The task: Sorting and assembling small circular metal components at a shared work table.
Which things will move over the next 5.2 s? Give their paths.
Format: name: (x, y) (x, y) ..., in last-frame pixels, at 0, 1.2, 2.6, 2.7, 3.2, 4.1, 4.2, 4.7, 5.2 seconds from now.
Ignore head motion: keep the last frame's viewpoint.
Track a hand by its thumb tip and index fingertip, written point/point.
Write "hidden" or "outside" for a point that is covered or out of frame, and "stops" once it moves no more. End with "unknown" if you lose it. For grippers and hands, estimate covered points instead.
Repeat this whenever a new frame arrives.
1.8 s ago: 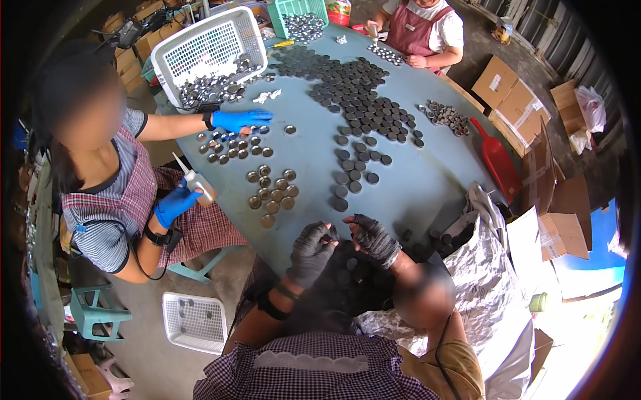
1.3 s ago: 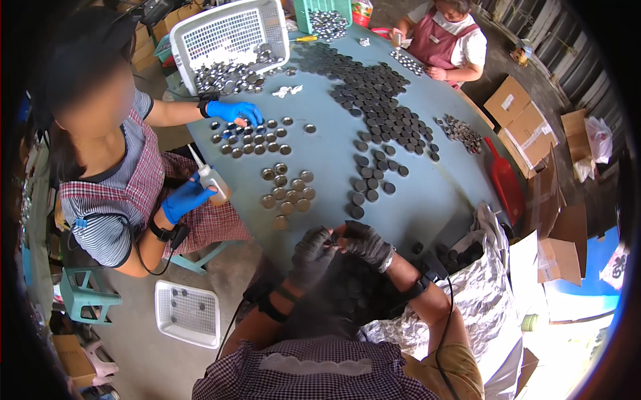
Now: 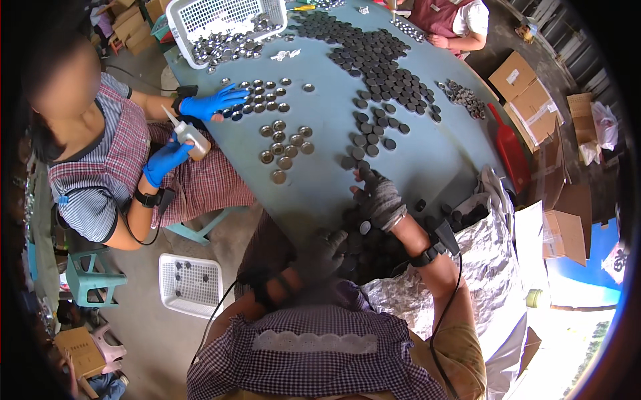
black round cap: hidden (326, 202) (355, 168) (355, 168) (355, 168) hidden hidden hidden hidden
black round cap: hidden hidden (366, 226) (366, 227) (346, 208) (316, 133) (313, 134) hidden hidden
left hand: (341, 254)/(343, 233) (327, 213)/(317, 184) (358, 243)/(368, 224) (355, 241)/(363, 223) (342, 219)/(339, 200) (319, 203)/(314, 190) stops
right hand: (354, 189)/(357, 174) (344, 203)/(337, 188) (371, 183)/(375, 164) (367, 192)/(369, 180) (359, 200)/(353, 184) (315, 140)/(316, 133) (311, 139)/(312, 131) (331, 155)/(332, 149) (337, 160)/(338, 159)

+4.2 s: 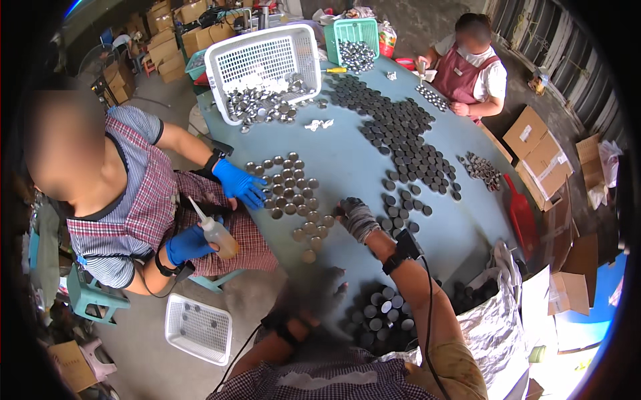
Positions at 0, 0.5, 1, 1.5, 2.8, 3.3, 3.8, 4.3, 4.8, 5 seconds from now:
bunch of black round caps: (403, 208) (403, 208) (403, 208) (403, 208) (414, 202) (419, 188) (419, 195) stops
left hand: (345, 283)/(342, 272) (344, 282)/(342, 271) (345, 279)/(343, 269) (347, 283)/(345, 273) (401, 230)/(393, 194) (408, 209)/(399, 174) (393, 269)/(399, 243) (392, 294)/(401, 276) (363, 274)/(370, 257) (352, 267)/(358, 252)
right hand: (338, 217)/(339, 209) (355, 234)/(357, 228) (360, 239)/(361, 237) (362, 239)/(362, 237) (412, 222)/(413, 213) (414, 211)/(425, 202) (420, 246)/(425, 243) (413, 288)/(416, 280) (374, 289)/(371, 272) (370, 276)/(368, 265)

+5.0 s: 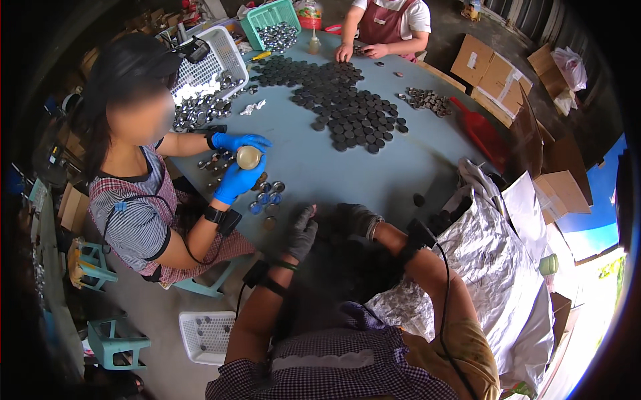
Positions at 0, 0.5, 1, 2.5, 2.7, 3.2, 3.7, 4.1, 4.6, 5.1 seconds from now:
black round cap: hidden hidden (336, 212) (265, 225) (290, 204) (350, 152) stops
black round cap: hidden hidden hidden hidden hidden hidden (308, 246) (309, 235) (281, 214) hidden
left hand: (315, 223)/(315, 207) (314, 229)/(320, 214) (333, 220)/(333, 204) (271, 247)/(254, 234) (262, 255)/(248, 245) (318, 259)/(313, 243) (320, 255)/(312, 241) (312, 251)/(303, 235) (289, 246)/(278, 235) (286, 242)/(281, 231)
right hand: (334, 226)/(330, 218) (348, 216)/(350, 216) (338, 219)/(334, 217) (273, 229)/(276, 222) (276, 229)/(274, 223) (332, 188)/(331, 173) (330, 221)/(322, 218) (320, 231)/(316, 231) (285, 223)/(286, 217) (301, 217)/(298, 214)

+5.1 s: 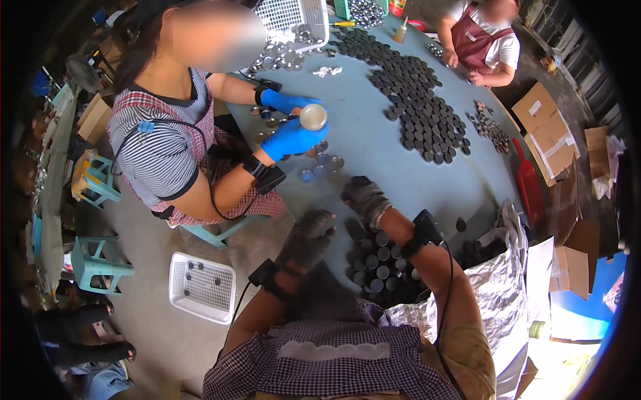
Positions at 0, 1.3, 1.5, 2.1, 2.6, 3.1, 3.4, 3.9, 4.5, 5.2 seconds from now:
left hand: (332, 226)/(330, 213) (358, 226)/(355, 209) (359, 225)/(354, 203) (359, 223)/(354, 212) (360, 225)/(355, 210) (359, 224)/(356, 207) (363, 227)/(361, 210) (361, 234)/(357, 218) (355, 240)/(351, 222) (360, 241)/(355, 221)
right hand: (349, 202)/(347, 198) (396, 173)/(383, 177) (378, 172)/(362, 179) (356, 177)/(346, 184) (354, 180)/(348, 189) (353, 182)/(350, 192) (367, 182)/(365, 193) (390, 200)/(388, 199) (389, 197)/(386, 195) (363, 226)/(359, 220)

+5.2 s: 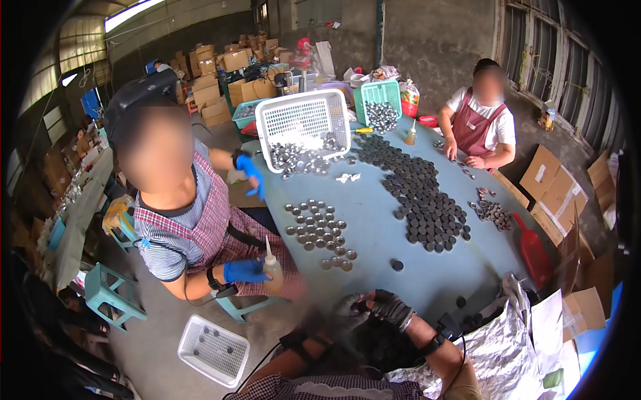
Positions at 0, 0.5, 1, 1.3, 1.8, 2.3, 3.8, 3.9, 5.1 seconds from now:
black round cap: (363, 303) (365, 304) (365, 296) (360, 296) (348, 264) hidden (376, 249) stops
black round cap: hidden hidden hidden hidden hidden hidden (354, 286) (354, 285) (400, 264)
left hand: (366, 315)/(363, 300) (365, 313)/(365, 295) (363, 310)/(357, 293) (359, 309)/(353, 291) (345, 299)/(338, 287) (348, 299)/(345, 288) (358, 302)/(352, 281) (358, 301)/(352, 280) (385, 302)/(386, 294)
right hand: (368, 302)/(366, 298) (374, 300)/(363, 297) (377, 294)/(373, 286) (372, 303)/(370, 295) (350, 276)/(353, 268) (367, 277)/(366, 273) (373, 296)/(372, 284) (372, 296)/(371, 285) (402, 270)/(407, 258)

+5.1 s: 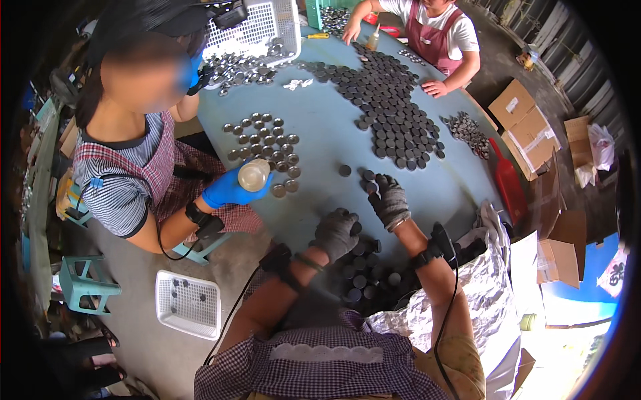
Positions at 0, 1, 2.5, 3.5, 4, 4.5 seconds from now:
black round cap: (371, 187) (354, 183) stops
black round cap: (356, 228) (335, 217) (373, 187) (369, 187) (369, 187) hidden
black round cap: hidden hidden (346, 237) (319, 220) (281, 188) (363, 164)
left hand: (354, 231)/(354, 220) (335, 231)/(325, 205) (340, 243)/(349, 226) (319, 232)/(313, 214) (293, 230)/(286, 218) (317, 239)/(315, 224)
right hand: (371, 190)/(376, 176) (347, 215)/(342, 203) (363, 199)/(366, 181) (334, 216)/(328, 208) (281, 192)/(284, 184) (355, 177)/(356, 165)

